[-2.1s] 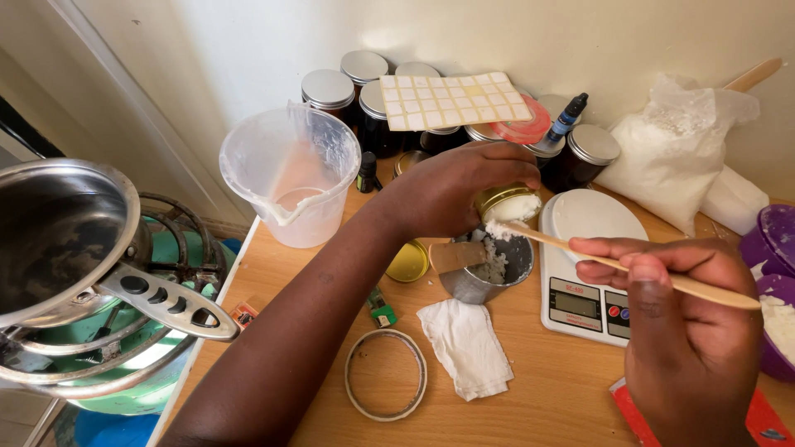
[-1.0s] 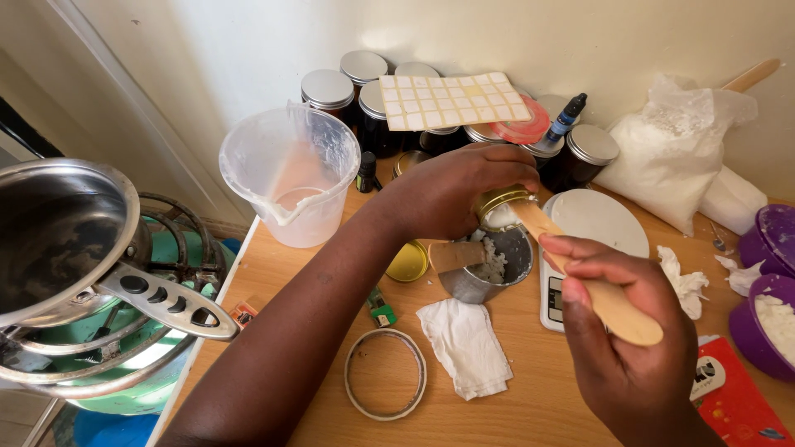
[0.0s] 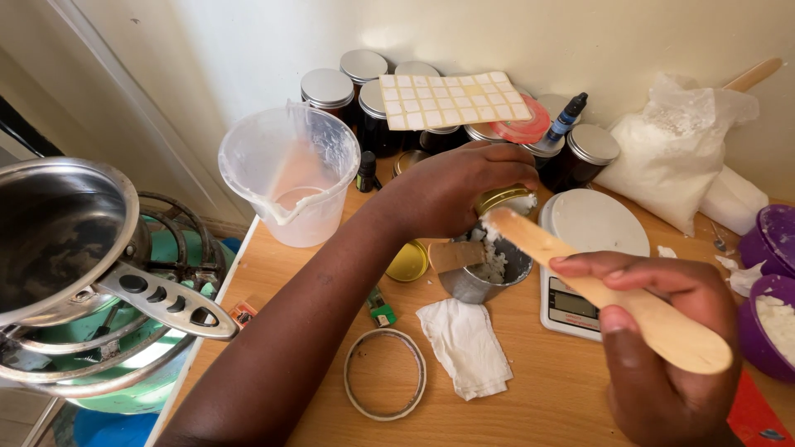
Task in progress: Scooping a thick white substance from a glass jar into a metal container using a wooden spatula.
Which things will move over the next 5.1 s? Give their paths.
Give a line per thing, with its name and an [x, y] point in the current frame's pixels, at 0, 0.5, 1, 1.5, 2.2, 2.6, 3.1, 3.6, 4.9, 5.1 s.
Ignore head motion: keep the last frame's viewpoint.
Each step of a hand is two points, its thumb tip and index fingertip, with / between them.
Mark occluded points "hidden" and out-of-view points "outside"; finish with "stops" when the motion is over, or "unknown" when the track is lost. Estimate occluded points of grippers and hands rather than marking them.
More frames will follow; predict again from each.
small glass jar of white wax: [507, 201] [501, 203] [506, 203] [508, 202] [505, 198] [502, 197] [505, 199] [508, 199] [556, 138] [467, 382]
pale wooden spatula: [602, 288] [595, 277] [648, 243] [592, 290] [639, 261] [646, 289] [627, 262] [651, 232] [579, 274] [584, 272]
left hand: [472, 200]/[542, 189] [471, 210]/[529, 187] [487, 207]/[539, 188] [479, 205]/[540, 188] [479, 197]/[539, 180] [467, 194]/[532, 179] [482, 223]/[535, 173] [499, 207]/[536, 181] [508, 192]/[505, 95] [468, 436]/[460, 310]
right hand: [618, 305]/[626, 285] [587, 286]/[569, 260] [683, 234]/[636, 234] [600, 309]/[601, 284] [665, 251]/[646, 254] [664, 290]/[658, 274] [631, 261]/[621, 256] [699, 228]/[668, 233] [573, 268]/[556, 279] [575, 266]/[566, 269]

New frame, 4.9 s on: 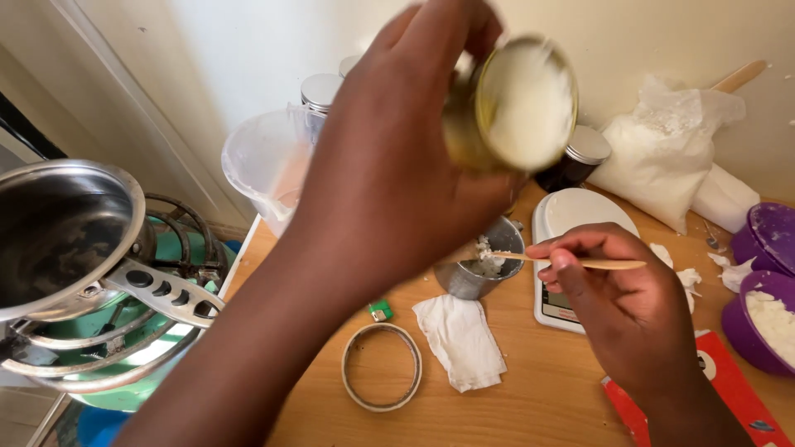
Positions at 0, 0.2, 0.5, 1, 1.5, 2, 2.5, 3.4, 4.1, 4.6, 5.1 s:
small glass jar of white wax: [509, 108] [457, 356] [463, 332] stops
pale wooden spatula: [565, 261] [570, 259] [558, 260] [544, 275] [475, 272] [464, 294] [493, 278] [507, 283] [581, 268] [492, 320] [499, 308]
wax-coated wooden spatula: [462, 253] [462, 253] [462, 253] [462, 253] [454, 235] [457, 237] [439, 215] [443, 222] [456, 226] [442, 225] [429, 222]
left hand: [491, 175]/[484, 84] [455, 407]/[449, 291] [462, 363]/[451, 309] [486, 264]/[430, 217] [445, 178]/[430, 201] [428, 161]/[410, 198] [379, 129]/[369, 172] [392, 145]/[387, 171] [457, 183]/[466, 184] [412, 162]/[410, 215] [343, 145]/[366, 197]
right hand: [559, 254]/[544, 266] [561, 253]/[553, 257] [544, 259]/[539, 256] [535, 290]/[513, 268] [469, 354]/[451, 339] [455, 349]/[443, 345] [484, 330]/[479, 339] [498, 328]/[492, 335] [578, 297]/[564, 306] [496, 368]/[488, 374] [496, 354]/[484, 350]

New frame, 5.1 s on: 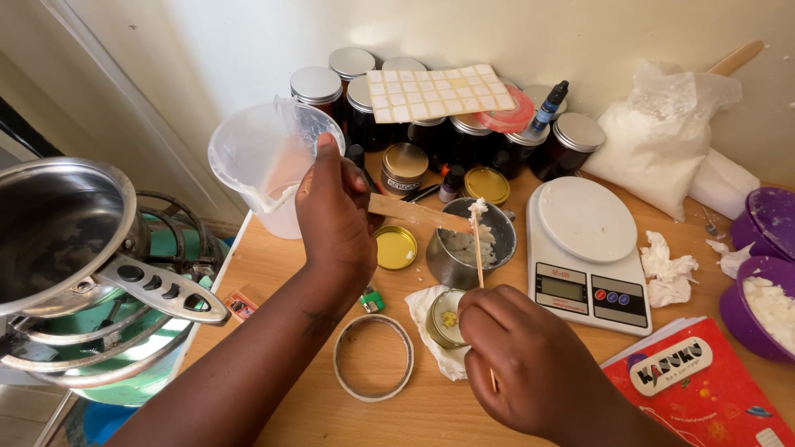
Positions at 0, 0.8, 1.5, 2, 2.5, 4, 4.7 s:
pale wooden spatula: [483, 296] [571, 221] [569, 219] [573, 218] [576, 224] [590, 221] [618, 219]
wax-coated wooden spatula: [414, 212] [480, 202] [456, 195] [450, 206] [444, 204] [415, 197] [415, 197]
gold jar lid: [394, 247] [394, 247] [394, 247] [394, 247] [394, 247] [403, 250] [484, 225]
left hand: [323, 137]/[349, 188] [400, 113]/[400, 180] [380, 101]/[389, 159] [396, 123]/[404, 181] [402, 130]/[408, 187] [376, 268]/[375, 280] [461, 220]/[462, 224]
right hand: [481, 341]/[469, 337] [580, 198]/[544, 219] [608, 203]/[552, 219] [616, 189]/[566, 212] [621, 188]/[575, 212] [638, 198]/[579, 216] [664, 193]/[597, 213]

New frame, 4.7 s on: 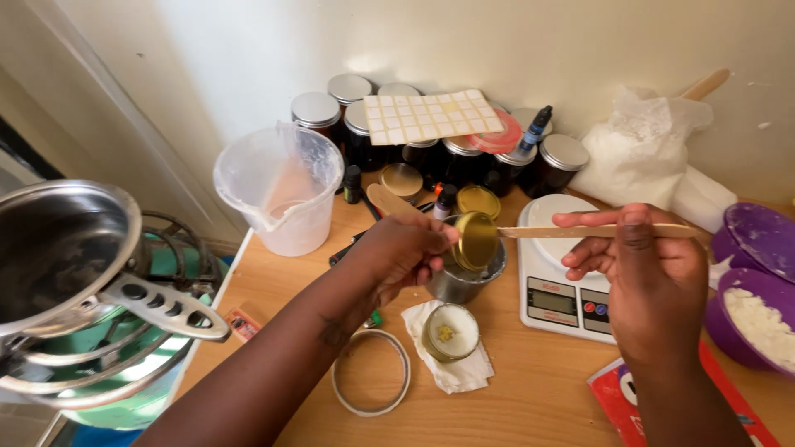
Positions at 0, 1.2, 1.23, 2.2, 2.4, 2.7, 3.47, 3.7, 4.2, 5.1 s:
pale wooden spatula: [596, 232] [614, 235] [619, 233] [634, 208] [630, 224] [624, 243] [618, 265] [619, 264] [589, 228] [596, 253]
gold jar lid: [475, 240] [451, 232] [451, 232] [480, 261] [473, 258] [471, 249] [479, 244] [469, 241] [410, 281] [391, 240]
left hand: [453, 236]/[454, 239] [436, 229]/[427, 232] [436, 229]/[428, 232] [429, 266]/[454, 270] [435, 276]/[455, 274] [435, 273]/[448, 274] [447, 272]/[452, 283] [439, 269]/[449, 283] [352, 281]/[400, 299] [386, 276]/[406, 277]
right hand: [634, 207]/[577, 226] [674, 229]/[622, 234] [695, 228]/[634, 236] [760, 216]/[716, 207] [768, 230]/[723, 200] [765, 230]/[714, 208] [659, 246]/[632, 225] [700, 265]/[662, 234] [641, 208]/[616, 209] [654, 241]/[610, 240]

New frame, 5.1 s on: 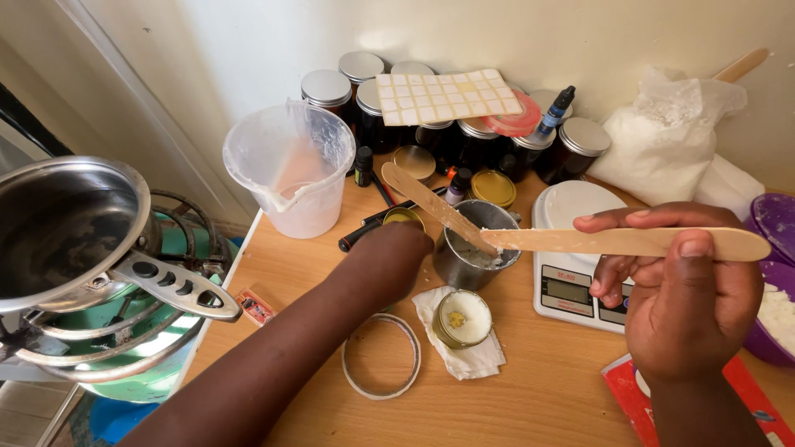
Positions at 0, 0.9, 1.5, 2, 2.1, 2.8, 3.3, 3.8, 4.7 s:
small glass jar of white wax: [462, 319] [462, 319] [462, 319] [462, 319] [462, 319] [469, 328] [468, 329] [485, 328] [485, 332]
pale wooden spatula: [625, 242] [631, 245] [629, 236] [609, 229] [611, 229] [539, 266] [565, 277] [560, 283] [557, 281]
left hand: [396, 261]/[417, 262] [420, 273]/[416, 283] [466, 217]/[480, 219] [459, 235]/[481, 214] [463, 235]/[478, 206] [476, 374]/[442, 308] [456, 366]/[466, 309] [481, 369]/[487, 314] [479, 370]/[486, 313]
right hand: [691, 231]/[639, 229] [699, 237]/[643, 247] [691, 220]/[641, 222] [659, 214]/[620, 212] [665, 218]/[629, 214] [599, 230]/[561, 207] [621, 250]/[610, 224] [656, 274]/[609, 265] [640, 270]/[591, 280]

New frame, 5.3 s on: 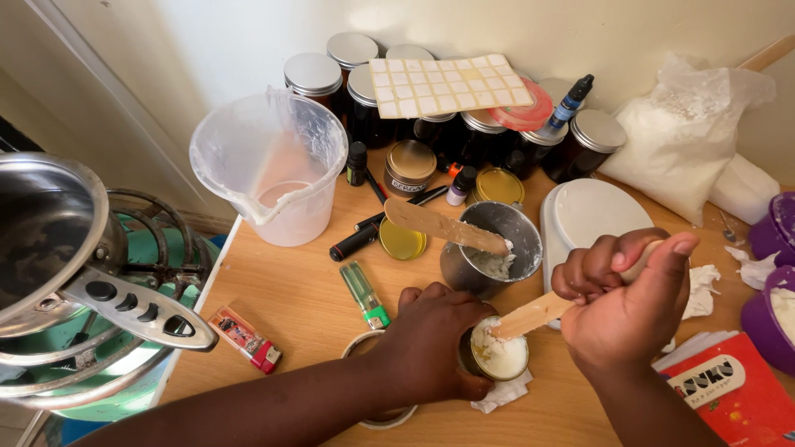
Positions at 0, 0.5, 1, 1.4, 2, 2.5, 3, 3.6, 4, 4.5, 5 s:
pale wooden spatula: [578, 294] [634, 310] [613, 313] [604, 308] [602, 303] [600, 299] [594, 299] [579, 303] [608, 328] [618, 326] [605, 322]
left hand: [487, 393]/[496, 324] [498, 397]/[505, 316] [498, 397]/[508, 337] [496, 396]/[510, 332] [494, 396]/[509, 331] [493, 394]/[510, 331] [491, 395]/[510, 329] [491, 403]/[506, 326] [499, 409]/[501, 307] [496, 395]/[506, 325] [495, 393]/[506, 322]
right hand: [693, 242]/[621, 270] [786, 290]/[684, 298] [723, 295]/[645, 302] [720, 269]/[647, 287] [726, 258]/[650, 276] [719, 252]/[645, 272] [692, 247]/[629, 270] [666, 246]/[609, 268] [714, 312]/[633, 328] [739, 311]/[659, 310] [702, 312]/[632, 315]

